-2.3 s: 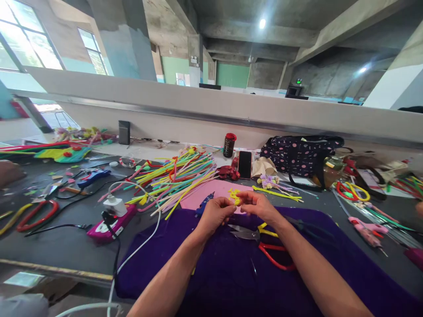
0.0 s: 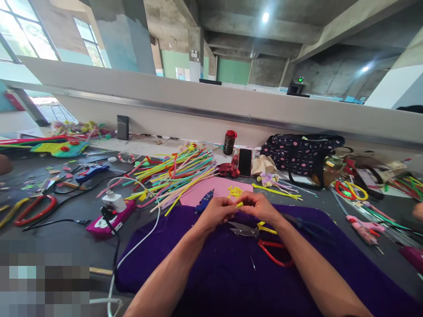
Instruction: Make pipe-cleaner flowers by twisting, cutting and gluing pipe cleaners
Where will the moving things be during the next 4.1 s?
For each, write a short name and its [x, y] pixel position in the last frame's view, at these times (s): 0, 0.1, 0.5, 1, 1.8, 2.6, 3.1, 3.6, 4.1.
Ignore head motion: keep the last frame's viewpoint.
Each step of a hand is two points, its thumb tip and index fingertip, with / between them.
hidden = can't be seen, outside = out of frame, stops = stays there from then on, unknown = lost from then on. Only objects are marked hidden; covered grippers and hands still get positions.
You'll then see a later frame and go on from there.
small yellow pipe-cleaner flower piece: [239, 205] [239, 204] [238, 202] [238, 200] [238, 199] [239, 203] [239, 202] [229, 194] [184, 172]
left hand: [240, 208]/[235, 211] [240, 207]/[235, 211] [238, 206]/[235, 208] [237, 204]/[233, 207] [238, 205]/[233, 208] [238, 208]/[235, 211] [238, 206]/[235, 209] [229, 194]/[227, 198] [185, 179]/[188, 180]
right hand: [240, 210]/[236, 205] [241, 209]/[236, 205] [240, 207]/[235, 203] [243, 209]/[235, 197] [246, 195]/[238, 197] [243, 208]/[237, 199] [243, 208]/[238, 201] [245, 197]/[241, 194] [211, 200]/[220, 202]

